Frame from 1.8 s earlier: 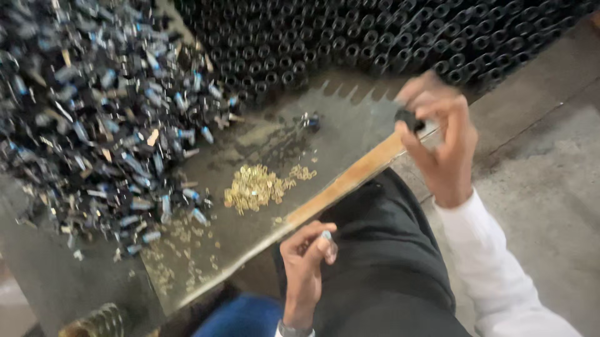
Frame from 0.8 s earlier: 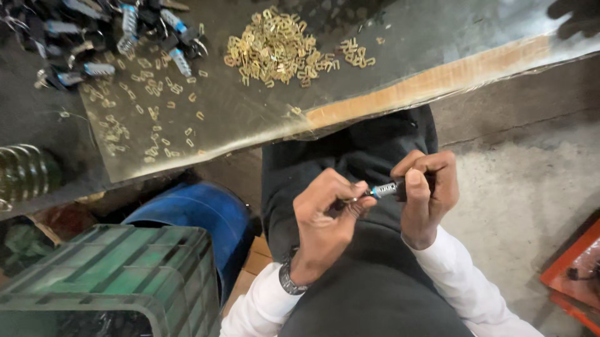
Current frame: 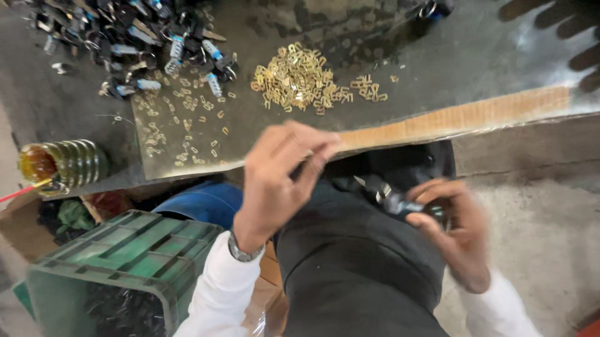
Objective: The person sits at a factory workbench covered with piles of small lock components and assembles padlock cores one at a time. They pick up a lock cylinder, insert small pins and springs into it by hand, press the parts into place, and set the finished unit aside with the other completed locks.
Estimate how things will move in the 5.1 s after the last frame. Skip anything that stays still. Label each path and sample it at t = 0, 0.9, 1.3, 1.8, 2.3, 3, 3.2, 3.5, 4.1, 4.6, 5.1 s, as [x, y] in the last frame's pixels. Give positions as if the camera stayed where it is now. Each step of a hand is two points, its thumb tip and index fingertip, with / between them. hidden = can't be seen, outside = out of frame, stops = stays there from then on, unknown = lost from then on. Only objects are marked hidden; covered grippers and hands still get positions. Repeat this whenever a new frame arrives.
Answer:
black cylindrical lock housing: [429, 215] [472, 67] stops
silver and blue lock core with keys: [392, 202] [444, 40] stops
black cylindrical lock housing: hidden hidden hidden hidden [376, 171] [408, 88] stops
left hand: [325, 148]/[328, 140] [372, 150]/[368, 133] [349, 149]/[344, 145] [332, 168]/[328, 162] [317, 178]/[316, 168] [254, 152]/[252, 149] [208, 116]/[201, 112] [225, 99]/[221, 96] [185, 104]/[178, 96] [102, 130]/[90, 130] [130, 152]/[123, 153]
right hand: [408, 217]/[425, 199] [509, 90]/[556, 70] outside outside [376, 173]/[394, 161] [414, 97]/[429, 81] [418, 104]/[442, 77] [413, 134]/[447, 117] [283, 158]/[280, 134] [160, 85]/[149, 59] [80, 26]/[105, 25]

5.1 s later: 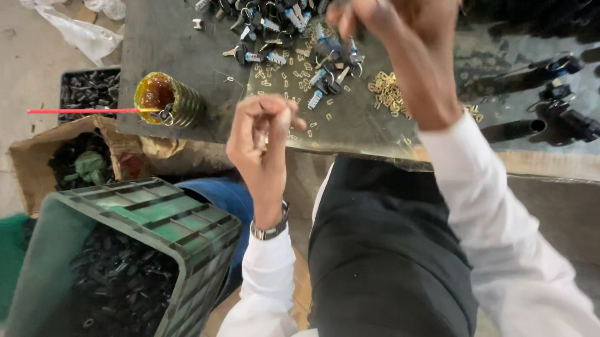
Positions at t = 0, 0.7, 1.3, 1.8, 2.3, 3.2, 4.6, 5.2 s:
black cylindrical lock housing: [525, 128] [525, 128] [525, 128] [525, 128] [530, 135] [483, 228] [376, 171] hidden
pair of lock cores on a key ring: hidden [442, 207] [435, 211] [440, 223] [414, 198] [442, 222] [416, 218] [434, 227]
small brass clip: hidden [424, 195] [446, 195] hidden hidden hidden hidden hidden
left hand: [285, 108]/[280, 106] [415, 196]/[416, 188] [436, 200]/[441, 191] [444, 223]/[446, 211] [420, 205]/[423, 196] [425, 226]/[424, 217] [383, 199]/[385, 175] [332, 138]/[336, 132]
right hand: outside/[365, 2] [449, 212]/[432, 191] [436, 218]/[444, 213] [431, 233]/[444, 225] [506, 147]/[535, 136] [502, 225]/[492, 226] [432, 232]/[443, 220] [435, 226]/[437, 218]

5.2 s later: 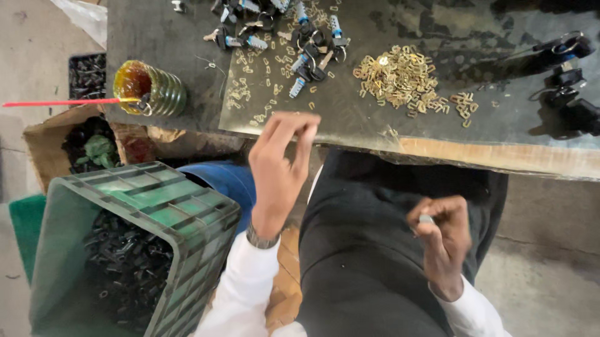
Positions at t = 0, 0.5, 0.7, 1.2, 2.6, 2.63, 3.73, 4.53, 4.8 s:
pair of lock cores on a key ring: [425, 222] [420, 204] [417, 197] [419, 200] [422, 199] [423, 199] [422, 215] [384, 195] [379, 195]
small brass clip: hidden [356, 110] [352, 107] [350, 121] [424, 187] [424, 187] hidden hidden hidden
left hand: [311, 128]/[315, 122] [364, 135]/[355, 105] [354, 135]/[347, 106] [351, 154]/[348, 124] [413, 190]/[414, 180] [414, 190]/[415, 181] [417, 212]/[419, 195] [393, 202]/[396, 191] [385, 203]/[389, 191]
right hand: [424, 221]/[430, 212] [427, 210]/[419, 202] [423, 205]/[418, 195] [417, 206]/[420, 199] [438, 198]/[424, 206] [438, 198]/[424, 205] [435, 215]/[429, 221] unknown

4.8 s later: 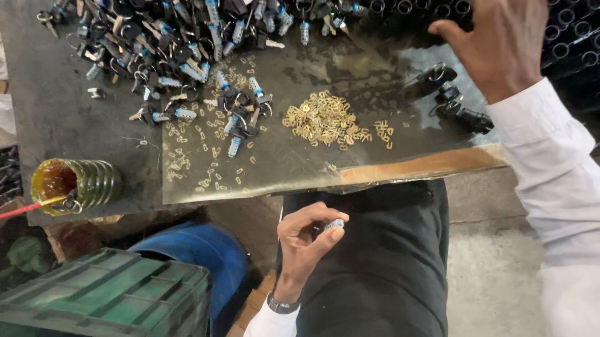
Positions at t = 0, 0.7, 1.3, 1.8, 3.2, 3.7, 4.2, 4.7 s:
black cylindrical lock housing: hidden hidden hidden hidden [458, 187] [458, 164] hidden hidden
pair of lock cores on a key ring: [333, 225] [341, 204] [357, 202] [380, 223] [494, 142] [510, 133] [457, 116] [437, 70]
black cylindrical lock housing: hidden [573, 83] [440, 203] [409, 221] [527, 138] [557, 131] [471, 121] hidden
left hand: [340, 231]/[341, 219] [344, 209]/[350, 196] [356, 218]/[354, 202] [371, 234]/[367, 219] [369, 209]/[367, 203] [378, 206]/[377, 200] [362, 205]/[359, 202] [354, 201]/[353, 197]
right hand: [439, 33]/[462, 6] [569, 93]/[559, 68] [464, 186]/[450, 185] [426, 205]/[419, 204] [554, 120]/[545, 131] [597, 113]/[587, 115] [425, 133]/[481, 97] [428, 88]/[460, 35]

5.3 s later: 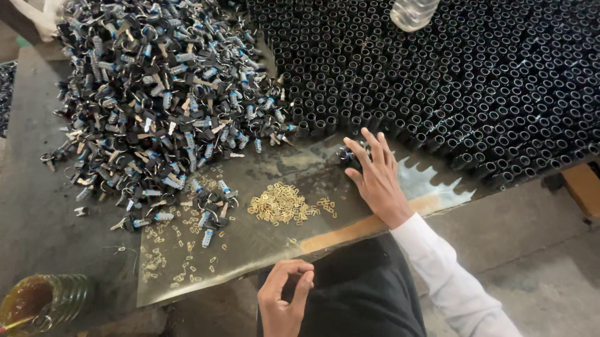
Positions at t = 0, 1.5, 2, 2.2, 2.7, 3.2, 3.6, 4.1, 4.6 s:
silver and blue lock core with keys: [208, 235] [208, 235] [208, 235] [214, 238] [291, 290] [340, 301] [343, 289] stops
left hand: [308, 273]/[307, 269] [275, 243]/[265, 224] [198, 234]/[179, 219] [220, 238]/[207, 224] [300, 276]/[289, 263] [297, 273]/[294, 267] [325, 291]/[321, 286] [330, 287]/[326, 279] [331, 286]/[329, 278]
right hand: [345, 170]/[346, 137] [368, 262]/[369, 245] [336, 270]/[333, 262] [322, 284]/[319, 275] [305, 296]/[302, 290] [341, 312]/[330, 273] [346, 300]/[330, 291] [347, 298]/[342, 290] [355, 291]/[337, 288]

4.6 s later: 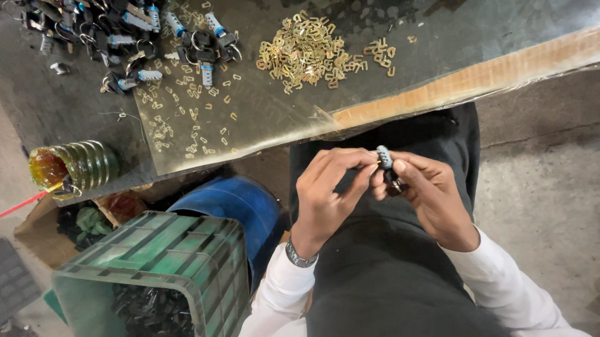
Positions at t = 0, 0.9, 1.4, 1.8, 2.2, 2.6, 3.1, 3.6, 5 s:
silver and blue lock core with keys: [385, 162] [384, 172] [367, 176] [367, 167] [367, 142] [360, 150] [390, 161] [407, 173] outside
black cylindrical lock housing: hidden hidden hidden outside outside [495, 113] [441, 154] [436, 167] outside
left hand: [370, 165]/[368, 157] [373, 168]/[370, 157] [368, 178]/[366, 169] [374, 171]/[374, 160] [361, 146]/[376, 131] [353, 158]/[357, 140] [376, 174]/[371, 164] [386, 179]/[384, 174] [380, 125]/[374, 100]
right hand: [401, 166]/[379, 158] [393, 173]/[374, 172] outside outside outside [537, 106]/[511, 99] [465, 140]/[460, 135] [446, 148]/[440, 150] [555, 75]/[561, 67]

